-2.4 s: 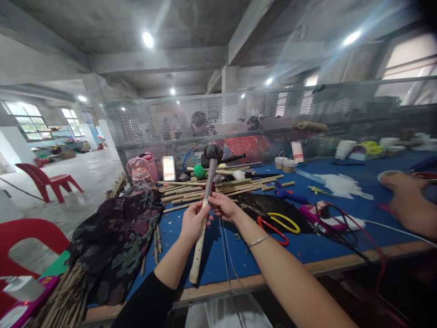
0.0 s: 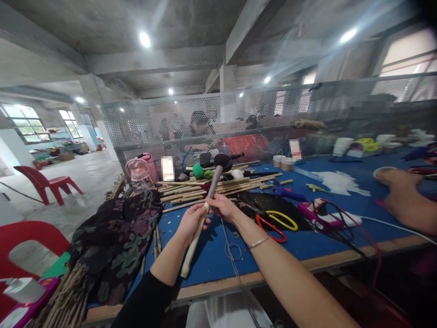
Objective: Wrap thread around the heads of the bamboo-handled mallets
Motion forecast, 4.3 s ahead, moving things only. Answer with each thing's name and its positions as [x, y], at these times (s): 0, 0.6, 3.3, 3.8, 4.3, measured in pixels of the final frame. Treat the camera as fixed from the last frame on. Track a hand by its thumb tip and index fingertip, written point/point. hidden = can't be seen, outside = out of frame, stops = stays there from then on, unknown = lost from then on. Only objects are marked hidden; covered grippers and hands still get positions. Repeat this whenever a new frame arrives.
grey thread strand: [230, 252] [230, 245] hidden hidden [222, 239]
left hand: [209, 206]/[209, 207] [211, 209]/[208, 207] [208, 212]/[205, 201] [208, 212]/[205, 201] [204, 211]/[201, 200]

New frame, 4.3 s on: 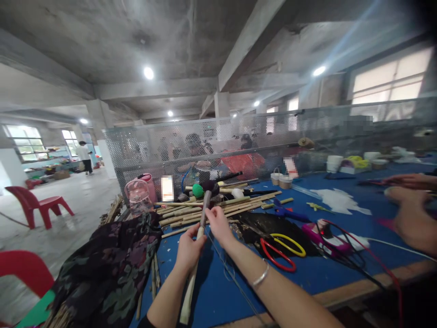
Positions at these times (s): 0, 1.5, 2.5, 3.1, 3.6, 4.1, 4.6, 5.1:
grey thread strand: [227, 270] [234, 271] [237, 270] stops
left hand: [206, 237]/[203, 223] [207, 227]/[204, 226] [213, 235]/[210, 237] [216, 238]/[211, 239] [214, 237]/[207, 238] [216, 234]/[207, 238] [215, 234]/[208, 235] [214, 235]/[208, 226]
right hand: [200, 215]/[196, 224] [204, 222]/[201, 222] [206, 224]/[210, 227] [207, 225]/[210, 228] [208, 224]/[211, 225] [206, 224]/[210, 227] [207, 222]/[210, 225] [206, 225]/[207, 228]

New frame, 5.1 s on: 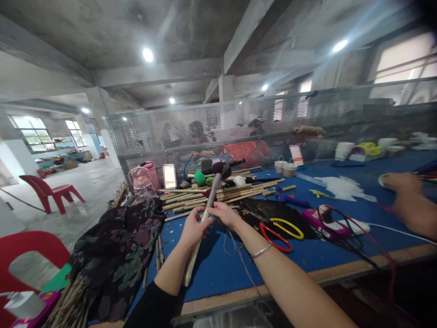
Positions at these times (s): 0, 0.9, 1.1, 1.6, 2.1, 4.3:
bamboo mallet with grey wrapping and dark head: [206, 214] [184, 207] [181, 207] [188, 208] [188, 208] [194, 211]
grey thread strand: [237, 250] hidden hidden [221, 252] hidden [226, 251]
left hand: [214, 218]/[209, 210] [189, 208]/[187, 202] [186, 206]/[183, 199] [193, 209]/[191, 202] [191, 208]/[189, 201] [197, 215]/[197, 204]

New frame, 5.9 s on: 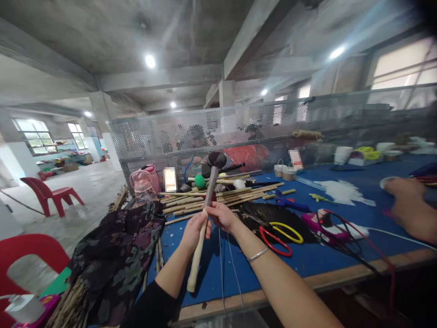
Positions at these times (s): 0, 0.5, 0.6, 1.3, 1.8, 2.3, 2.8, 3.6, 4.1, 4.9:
left hand: [207, 213]/[210, 224] [209, 214]/[212, 223] [212, 216]/[214, 224] [213, 224]/[207, 217] [212, 224]/[206, 214] [213, 223]/[207, 214] [210, 222]/[207, 217] [210, 216]/[212, 223] [211, 216]/[210, 218] [211, 220]/[209, 222]

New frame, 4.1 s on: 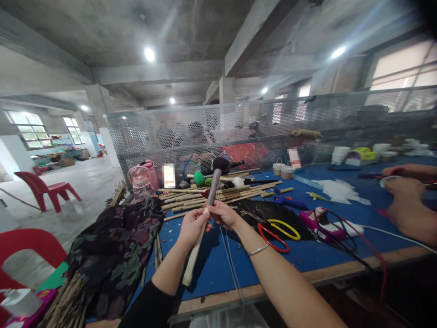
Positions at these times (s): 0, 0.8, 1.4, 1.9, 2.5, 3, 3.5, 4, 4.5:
left hand: [211, 212]/[210, 215] [211, 216]/[208, 218] [213, 221]/[211, 219] [212, 213]/[210, 217] [212, 216]/[209, 222] [211, 213]/[211, 222] [209, 211]/[210, 220] [211, 213]/[210, 217] [212, 216]/[208, 219]

